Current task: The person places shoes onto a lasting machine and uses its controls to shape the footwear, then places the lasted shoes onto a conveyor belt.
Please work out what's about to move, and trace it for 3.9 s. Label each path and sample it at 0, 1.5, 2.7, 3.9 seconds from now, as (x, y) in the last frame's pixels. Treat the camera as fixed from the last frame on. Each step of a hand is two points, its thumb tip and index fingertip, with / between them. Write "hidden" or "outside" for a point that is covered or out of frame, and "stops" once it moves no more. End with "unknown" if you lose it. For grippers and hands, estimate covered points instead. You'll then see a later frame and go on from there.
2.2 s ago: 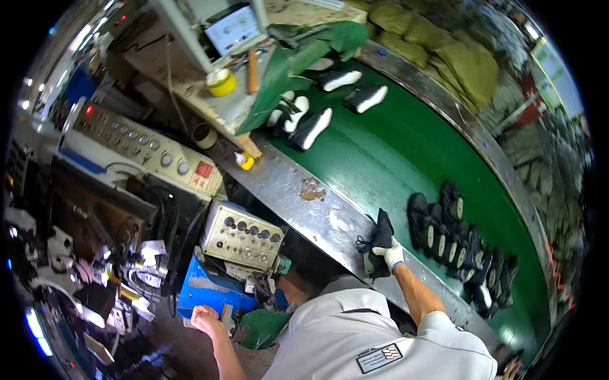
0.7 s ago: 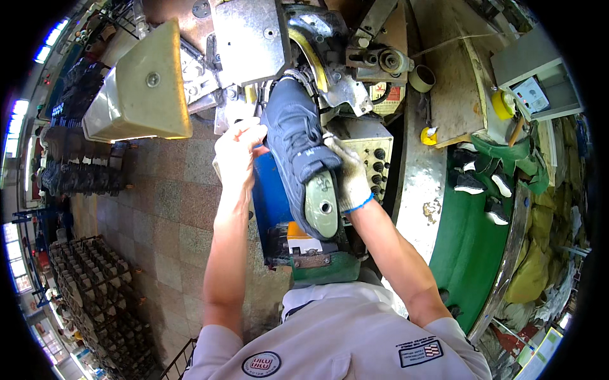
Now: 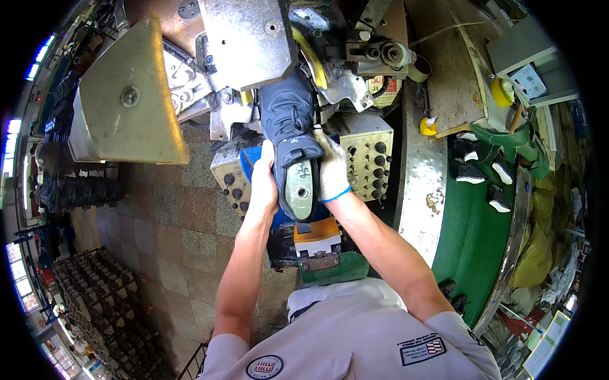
black shoe on a green last: (291, 142) (299, 164) hidden hidden
black shoe on a green last: hidden hidden (455, 198) (303, 151)
left hand: (264, 141)/(290, 143) (287, 171)/(265, 155) (270, 166)/(262, 169) (262, 129)/(261, 121)
right hand: (319, 131)/(307, 128) (421, 187)/(402, 184) (467, 199)/(465, 193) (334, 141)/(324, 130)

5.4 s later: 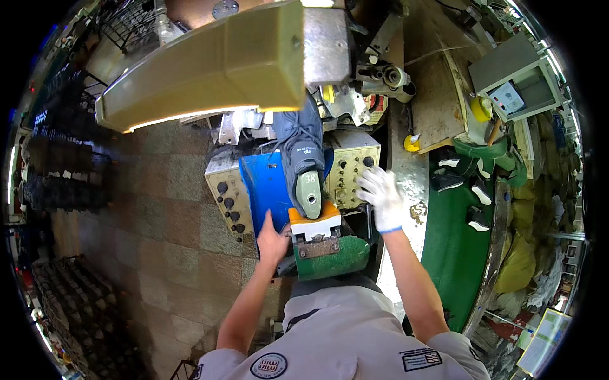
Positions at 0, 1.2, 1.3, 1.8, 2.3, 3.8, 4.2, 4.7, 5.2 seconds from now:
black shoe on a green last: (302, 152) (273, 261) (330, 242) (435, 262) hidden hidden hidden hidden hidden
black shoe on a green last: (446, 180) (446, 180) (446, 180) (446, 180) (442, 182) (293, 150) (294, 148) (301, 147) (301, 147)
left hand: (289, 224)/(269, 210) (263, 260)/(268, 248) (303, 238)/(305, 237) (288, 160)/(260, 160) (240, 237)/(230, 227) (267, 142)/(261, 128) (270, 150)/(283, 146) (282, 220)/(269, 208) (301, 219)/(295, 207)
right hand: (389, 179)/(371, 167) (391, 219)/(362, 201) (386, 215)/(360, 194) (440, 239)/(437, 245) (439, 179)/(442, 193) (316, 137)/(309, 131) (315, 139)/(304, 139) (389, 181)/(372, 169) (399, 214)/(393, 207)

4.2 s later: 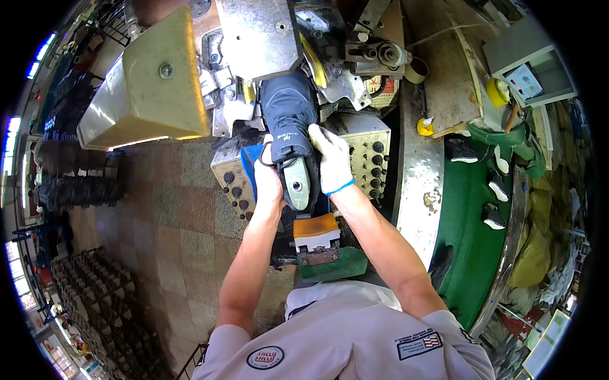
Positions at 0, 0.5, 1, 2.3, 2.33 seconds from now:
black shoe on a green last: (291, 138) (301, 135) (301, 135) (440, 228) (442, 226)
left hand: (266, 141)/(281, 136) (288, 210)/(276, 197) (309, 207)/(303, 194) (282, 156)/(248, 140) (277, 153)/(250, 138)
right hand: (313, 128)/(303, 128) (397, 170)/(379, 157) (408, 205)/(403, 197) (453, 209)/(454, 215) (455, 212)/(456, 218)

